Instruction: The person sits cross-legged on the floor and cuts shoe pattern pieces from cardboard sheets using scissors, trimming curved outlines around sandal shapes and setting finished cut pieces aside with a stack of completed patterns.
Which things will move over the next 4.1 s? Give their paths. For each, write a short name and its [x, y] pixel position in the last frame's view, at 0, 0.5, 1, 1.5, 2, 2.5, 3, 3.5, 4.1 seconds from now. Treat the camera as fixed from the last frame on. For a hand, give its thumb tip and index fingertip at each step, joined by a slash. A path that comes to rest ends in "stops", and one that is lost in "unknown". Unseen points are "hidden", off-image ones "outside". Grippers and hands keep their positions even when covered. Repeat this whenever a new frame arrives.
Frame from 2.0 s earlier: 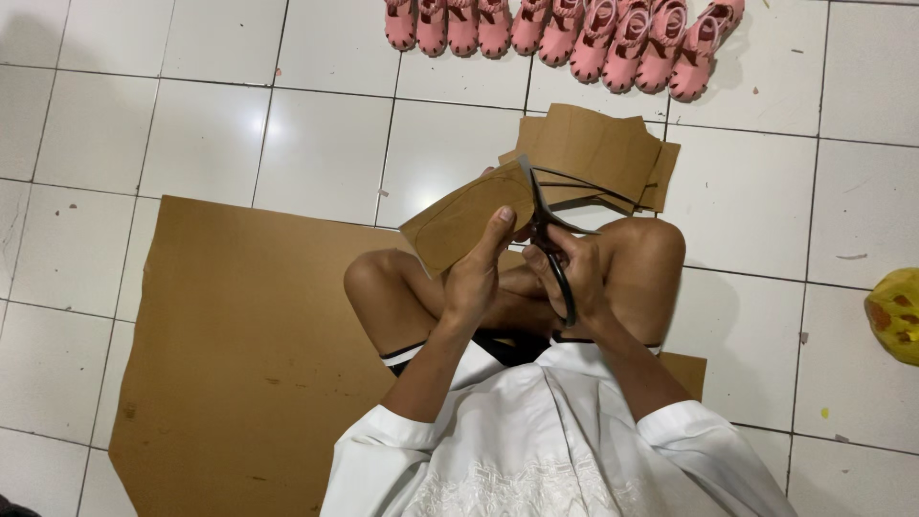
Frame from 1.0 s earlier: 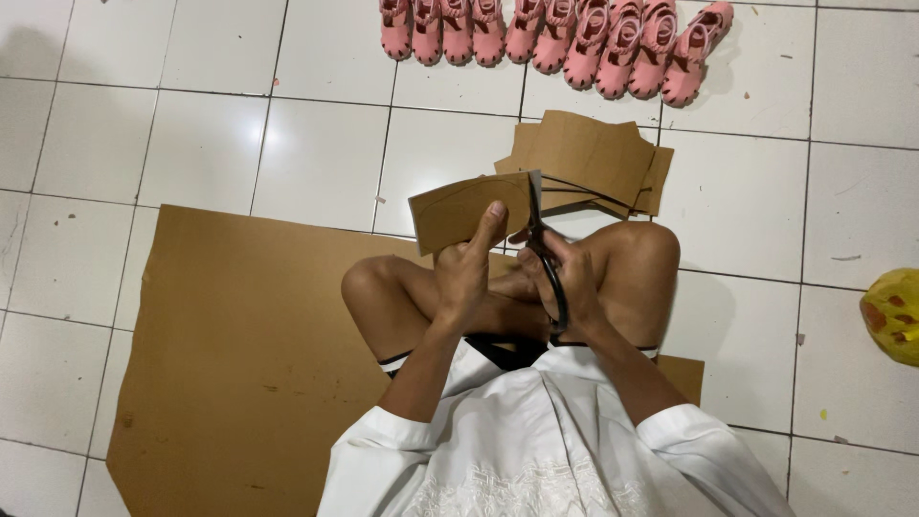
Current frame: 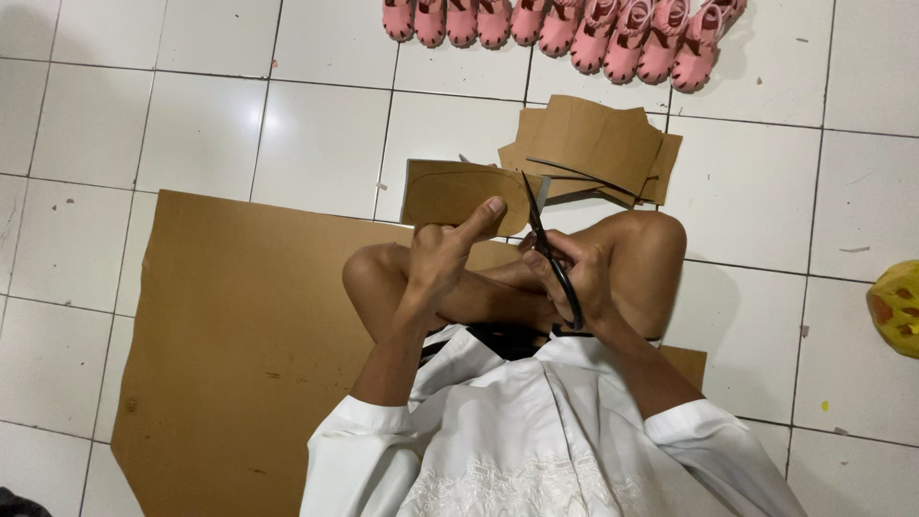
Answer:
black scissors: [543, 241] [540, 244] [532, 238] [531, 242] [533, 247] [512, 248] [515, 246] [521, 247] [531, 253]
small cardboard sole piece: [467, 195] [462, 191] [464, 188] [462, 184] [460, 182] [455, 188] [461, 189] [468, 191] [485, 203]
left hand: [496, 204]/[495, 205] [492, 203]/[485, 206] [487, 199]/[487, 207] [487, 200]/[485, 210] [485, 204]/[482, 209] [472, 192]/[465, 183] [478, 197]/[467, 177] [486, 200]/[476, 179] [486, 193]/[483, 169]
right hand: [525, 254]/[526, 250] [525, 259]/[529, 253] [513, 248]/[518, 248] [516, 258]/[517, 249] [515, 262]/[522, 260] [509, 267]/[501, 236] [497, 254]/[503, 244] [502, 257]/[509, 246] [515, 259]/[511, 237]

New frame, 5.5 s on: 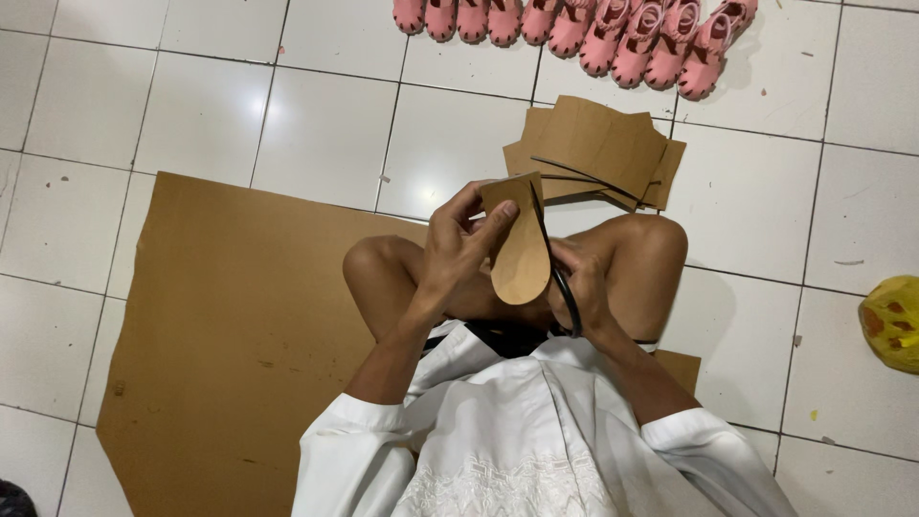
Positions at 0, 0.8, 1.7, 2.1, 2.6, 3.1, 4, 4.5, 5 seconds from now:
black scissors: [554, 264] [552, 260] [550, 261] [549, 263] [547, 245] [529, 229] [537, 232] stops
small cardboard sole piece: [517, 238] [520, 256] [509, 271] [496, 268] [490, 230] [465, 209] [469, 217] stops
left hand: [510, 207]/[512, 189] [518, 216]/[522, 207] [521, 235]/[523, 227] [518, 233]/[516, 228] [511, 228]/[499, 182] [495, 195]/[478, 164] [502, 209]/[491, 173] [502, 208]/[493, 172] [499, 209]/[496, 181]
right hand: [547, 264]/[532, 249] [541, 259]/[533, 245] [535, 272]/[536, 261] [532, 274]/[534, 261] [531, 254]/[528, 256] [515, 243]/[514, 237] stops

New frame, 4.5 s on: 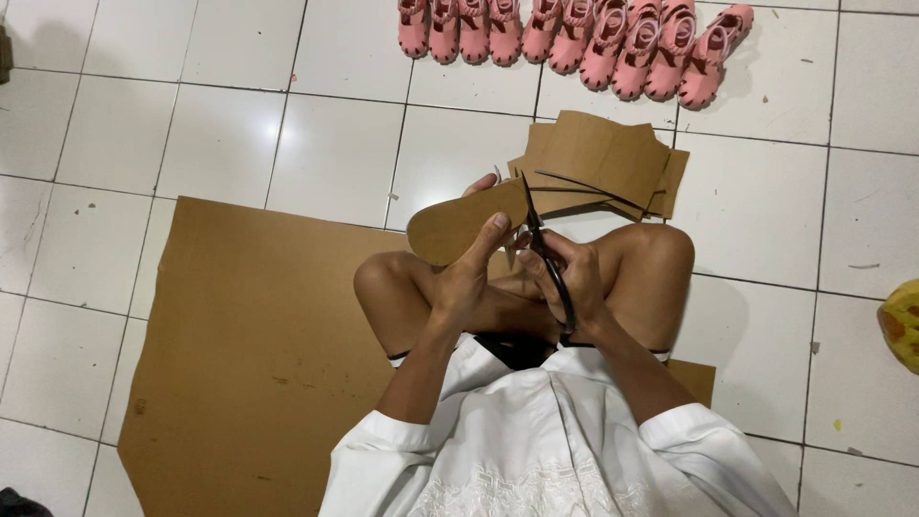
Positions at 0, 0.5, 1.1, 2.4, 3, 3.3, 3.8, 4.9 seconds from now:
small cardboard sole piece: [467, 223] [470, 223] [469, 211] [468, 206] [467, 198] [465, 194] [466, 186] [463, 178]
left hand: [501, 215]/[491, 180] [499, 216]/[495, 189] [495, 207]/[493, 186] [495, 211]/[493, 195] [497, 208]/[493, 192] [497, 208]/[493, 194] [498, 208]/[495, 188] [488, 203]/[479, 196]

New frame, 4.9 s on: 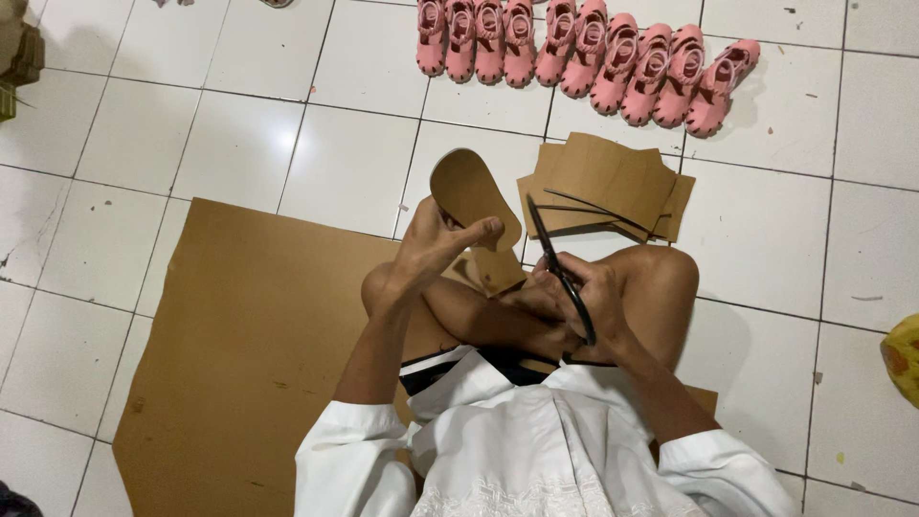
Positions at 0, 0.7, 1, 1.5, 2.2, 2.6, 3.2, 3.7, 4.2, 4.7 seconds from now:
black scissors: [554, 264] [551, 267] [551, 271] [554, 274] [562, 290] [559, 291] [557, 293] [553, 296] [555, 301] [551, 312]
small cardboard sole piece: [475, 200] [471, 207] [472, 209] [473, 208] [460, 196] [465, 196] [464, 193] [467, 193] [459, 178] [451, 199]
left hand: [499, 225]/[491, 217] [499, 223]/[496, 216] [499, 228]/[496, 220] [494, 226]/[489, 220] [473, 219]/[459, 196] [477, 218]/[459, 193] [470, 211]/[458, 198] [463, 208]/[465, 200] [454, 182]/[458, 183] [494, 271]/[447, 251]
right hand: [539, 276]/[541, 276] [537, 287]/[535, 265] [536, 293]/[538, 274] [541, 290]/[544, 287] [555, 301]/[551, 311] [552, 303]/[548, 311] [548, 302]/[544, 313] [546, 304]/[541, 315] [546, 309]/[546, 325] [541, 324]/[537, 330]

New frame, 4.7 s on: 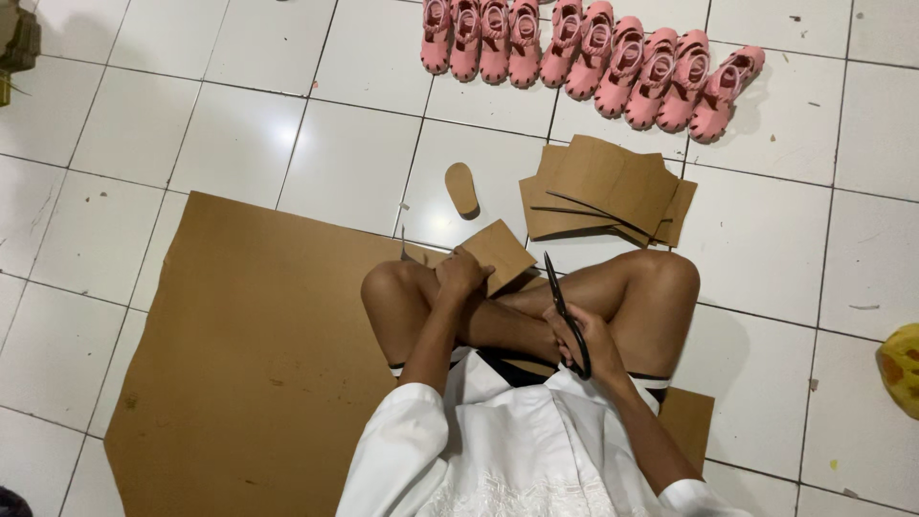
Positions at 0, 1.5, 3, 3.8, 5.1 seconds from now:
black scissors: [560, 303] [598, 281] [550, 267] [557, 279] [560, 280]
cardboard sheet with sole-shaped cutout: [488, 257] [518, 280] [504, 184] [509, 197] [520, 222]
left hand: [504, 262]/[457, 241] [526, 253]/[525, 252] [501, 204]/[496, 182] [509, 216]/[505, 177] [517, 226]/[515, 201]
right hand: [550, 314]/[545, 321] [561, 302]/[567, 294] [538, 279]/[532, 257] [542, 287]/[545, 281] [547, 292]/[552, 262]

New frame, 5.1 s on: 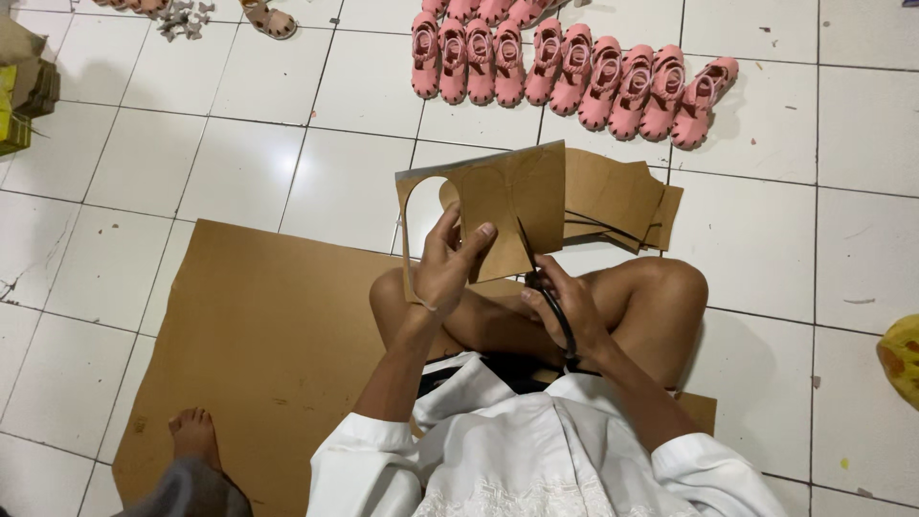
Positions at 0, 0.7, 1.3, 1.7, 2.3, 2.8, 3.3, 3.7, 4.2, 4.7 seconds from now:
black scissors: [538, 279] [551, 284] [556, 287] [563, 296] [559, 307] [564, 319] [557, 281] [559, 275] stops
cardboard sheet with sole-shaped cutout: [488, 218] [497, 228] [502, 238] [505, 241] [502, 244] [509, 261] [515, 270] [518, 278] stops
left hand: [492, 228]/[489, 206] [505, 234]/[505, 213] [503, 221]/[488, 234] [507, 225]/[497, 236] [505, 210]/[491, 232] [512, 225]/[493, 258] [521, 234]/[510, 260] [529, 240]/[520, 257] [537, 247]/[526, 258] [540, 248]/[523, 261]
right hand: [526, 291]/[530, 262] [536, 285]/[533, 272] [537, 290]/[533, 273] [544, 292]/[536, 285] [540, 297]/[530, 279] [526, 295]/[534, 284] [530, 287]/[532, 269] [539, 285]/[538, 268] [554, 285]/[553, 275] [551, 287]/[560, 283]

